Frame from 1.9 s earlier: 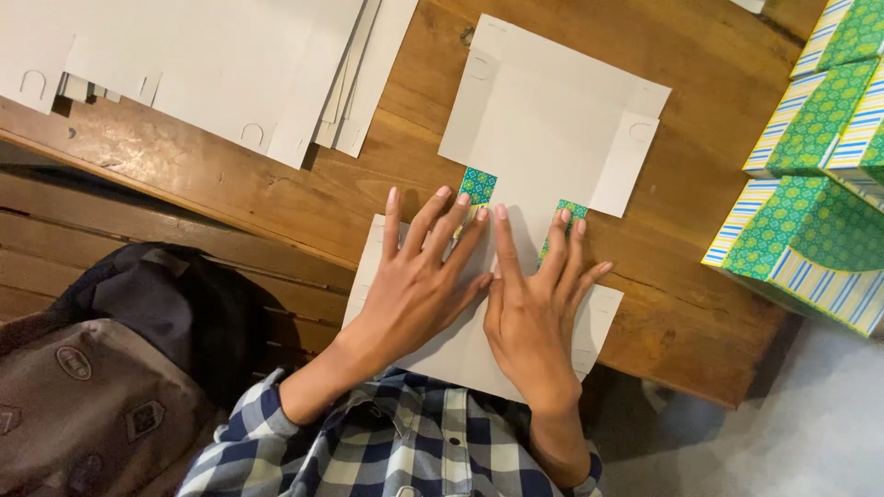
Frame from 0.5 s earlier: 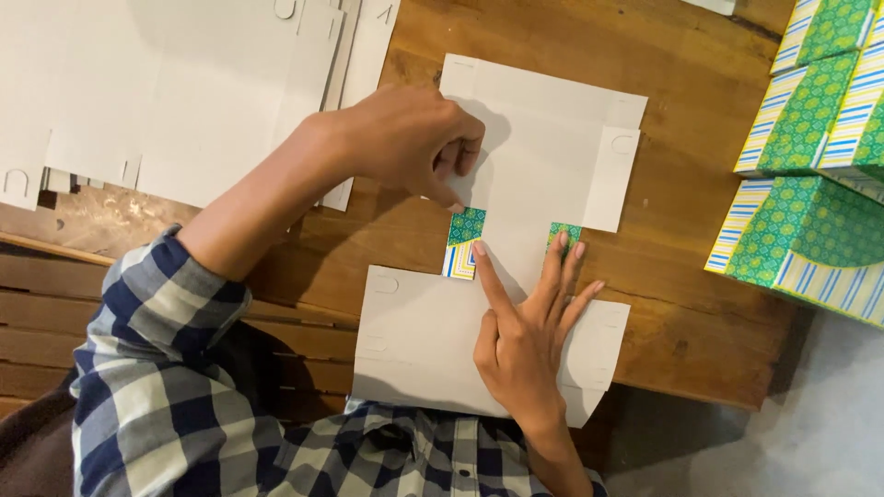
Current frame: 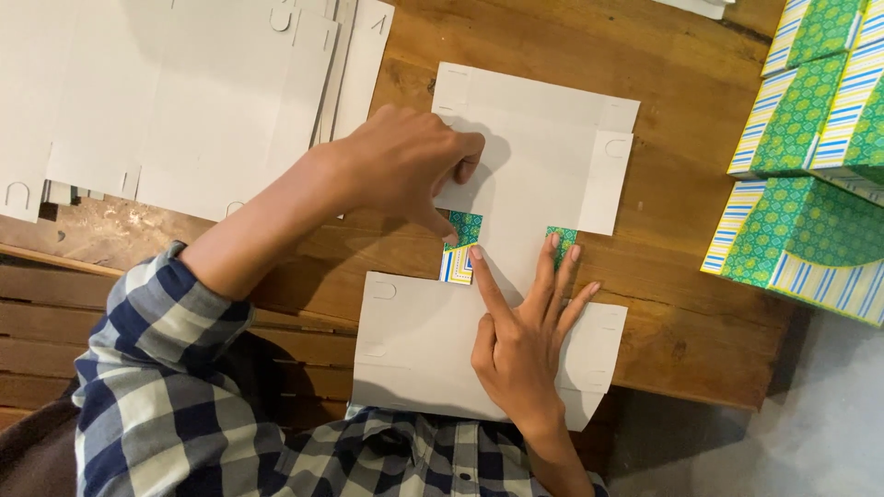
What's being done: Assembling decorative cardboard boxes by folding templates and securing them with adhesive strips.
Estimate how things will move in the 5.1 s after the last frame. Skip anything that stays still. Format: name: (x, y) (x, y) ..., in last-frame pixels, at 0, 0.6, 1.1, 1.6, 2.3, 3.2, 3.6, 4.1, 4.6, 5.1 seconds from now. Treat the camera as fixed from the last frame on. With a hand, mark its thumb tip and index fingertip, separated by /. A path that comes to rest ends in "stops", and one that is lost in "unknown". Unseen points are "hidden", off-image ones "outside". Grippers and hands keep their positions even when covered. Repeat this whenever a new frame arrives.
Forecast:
green patterned cardboard box template: (508, 250) (509, 250) (509, 250) (508, 250) (509, 250) (508, 251) (507, 251) (507, 252) (508, 261) (496, 266)
left hand: (449, 243)/(452, 177) (454, 267)/(455, 175) (451, 275)/(459, 179) (442, 215)/(450, 187) (443, 227)/(455, 183) (446, 252)/(458, 178) (451, 268)/(460, 179) (442, 277)/(464, 179) (448, 285)/(455, 191) (470, 174)/(462, 161)
right hand: (504, 319)/(474, 251) (505, 320)/(475, 249) (506, 319)/(476, 250) (506, 322)/(474, 250) (503, 319)/(475, 249) (506, 319)/(474, 250) (503, 321)/(473, 250) (503, 322)/(473, 251) (503, 305)/(508, 258) (439, 289)/(455, 288)

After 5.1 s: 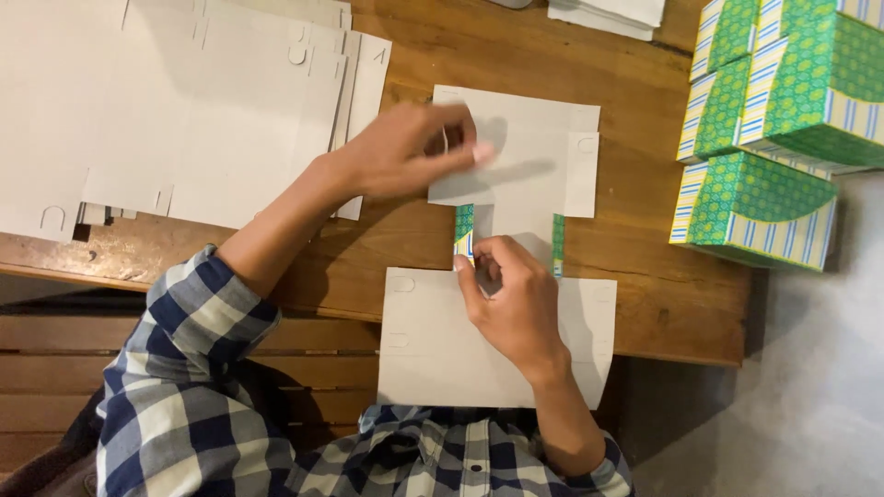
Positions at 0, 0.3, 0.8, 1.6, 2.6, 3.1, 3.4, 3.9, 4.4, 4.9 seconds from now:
green patterned cardboard box template: (507, 237) (551, 233) (647, 210) (535, 207) (504, 191) (516, 187) stops
left hand: (483, 154)/(471, 150) (386, 30)/(428, 37) (533, 183)/(554, 128) (493, 182)/(458, 116) (538, 233)/(539, 193) (548, 229)/(560, 192) (548, 230)/(561, 195) (546, 231)/(560, 195) (544, 239)/(565, 184) (551, 224)/(557, 192)
right hand: (459, 263)/(472, 261) (536, 246)/(545, 248) (647, 187)/(638, 192) (609, 210)/(613, 224) (569, 178)/(588, 199) (579, 162)/(586, 176) (587, 189)/(586, 177) (584, 185)/(580, 157) (573, 184)/(569, 152) (575, 145)/(582, 95)

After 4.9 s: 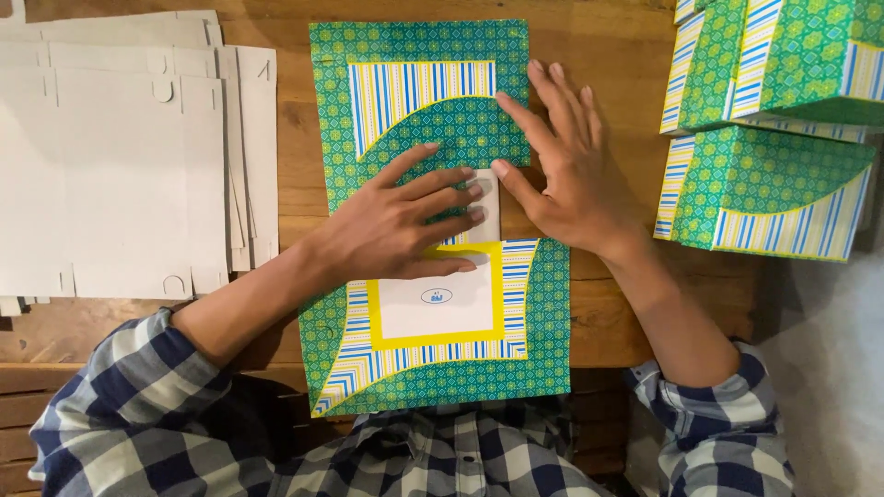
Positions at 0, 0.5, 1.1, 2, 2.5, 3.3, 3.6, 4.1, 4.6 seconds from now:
right hand: (495, 162)/(497, 93) (488, 189)/(503, 91) (484, 227)/(503, 96) (482, 234)/(500, 99) (485, 228)/(498, 97) (488, 185)/(500, 91) (492, 167)/(500, 94) (486, 199)/(499, 91) (483, 231)/(503, 93)

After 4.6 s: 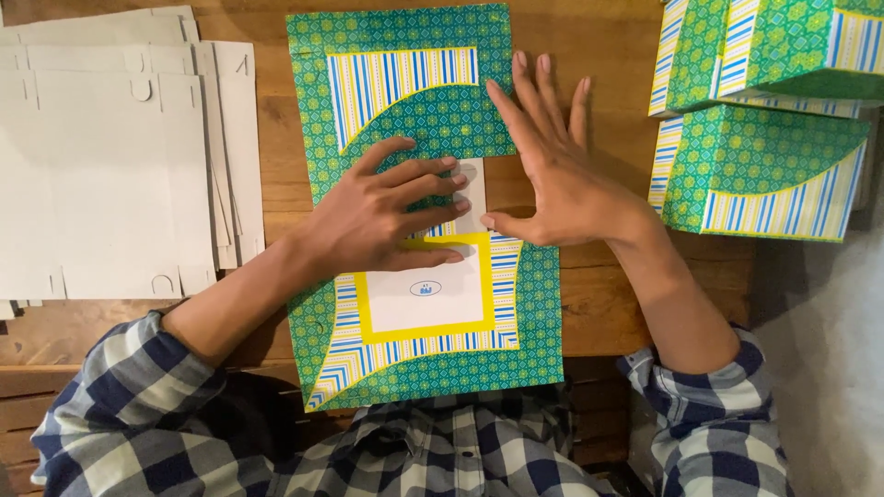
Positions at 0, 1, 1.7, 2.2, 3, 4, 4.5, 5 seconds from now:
green patterned cardboard box template: (418, 210) (438, 205) (448, 200) (446, 204) (446, 194) (443, 199) stops
left hand: (461, 257)/(464, 212) (367, 127)/(306, 47) (401, 115)/(329, 8) (417, 93)/(340, 14) (366, 72)/outside (342, 211)/(333, 102) (345, 215)/(337, 147) (376, 207)/(359, 178)
right hand: (476, 222)/(490, 81) (504, 178)/(487, 95) (499, 198)/(449, 164) (501, 199)/(448, 166) (469, 185)/(450, 150) (454, 196)/(404, 176) (444, 212)/(379, 202) (443, 216)/(389, 202)

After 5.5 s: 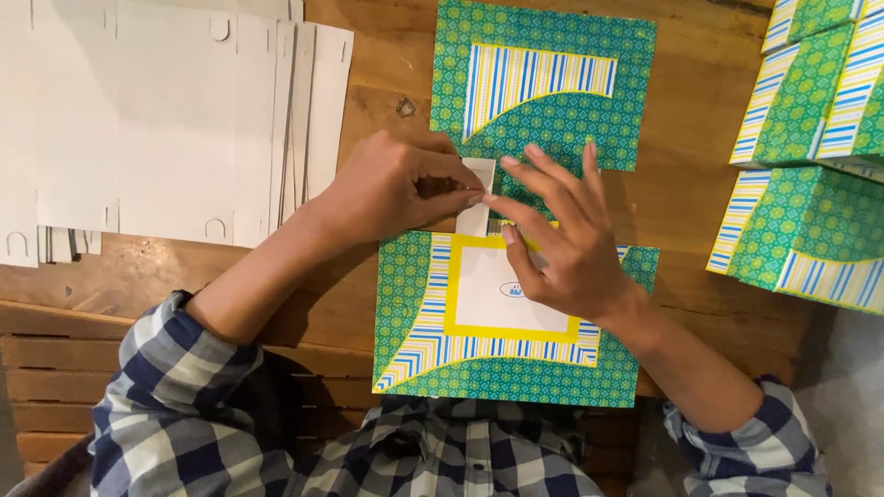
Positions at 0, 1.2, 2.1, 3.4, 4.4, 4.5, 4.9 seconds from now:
left hand: (478, 197)/(478, 189) (465, 174)/(462, 131) (467, 229)/(468, 147) (460, 229)/(467, 149) (471, 164)/(456, 131) (470, 164)/(458, 131) (456, 188)/(466, 139)
right hand: (508, 223)/(488, 201) (484, 231)/(479, 216) stops

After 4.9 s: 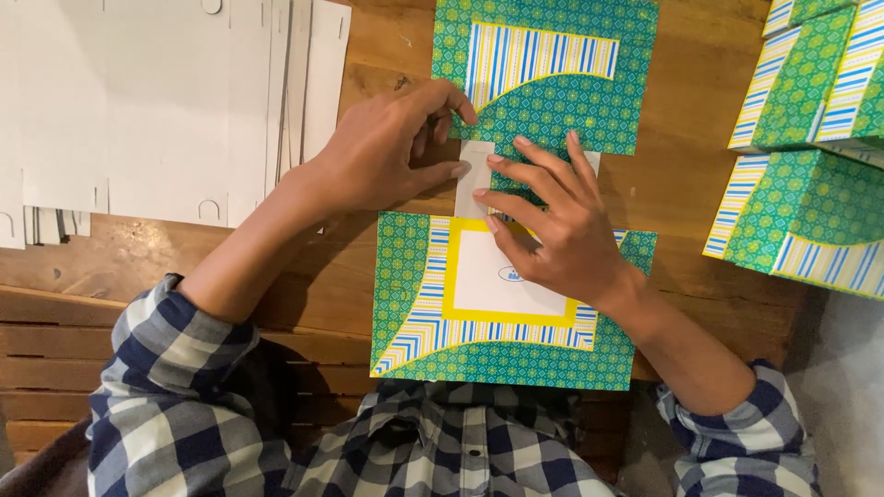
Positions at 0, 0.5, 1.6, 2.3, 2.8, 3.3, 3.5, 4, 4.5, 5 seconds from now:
green patterned cardboard box template: (525, 192) (523, 191) (547, 228) (504, 310) (542, 309) (510, 233) (508, 239) (510, 231) (501, 220) (502, 213)
left hand: (455, 172)/(465, 122) (463, 206)/(467, 133) (472, 195)/(468, 170) (413, 262)/(398, 176) (436, 255)/(425, 205) (426, 237)/(402, 217) (426, 234)/(406, 208) (528, 295)/(477, 197) (537, 322)/(556, 244) (540, 324)/(560, 241)
right hand: (488, 216)/(479, 199) (488, 216)/(479, 200) (688, 154)/(633, 184) (730, 415)/(696, 237) (697, 255)/(685, 220) (606, 252)/(596, 254) (595, 273)/(609, 301) (592, 230)/(600, 272) (552, 248)/(572, 246) (565, 220)/(592, 226)

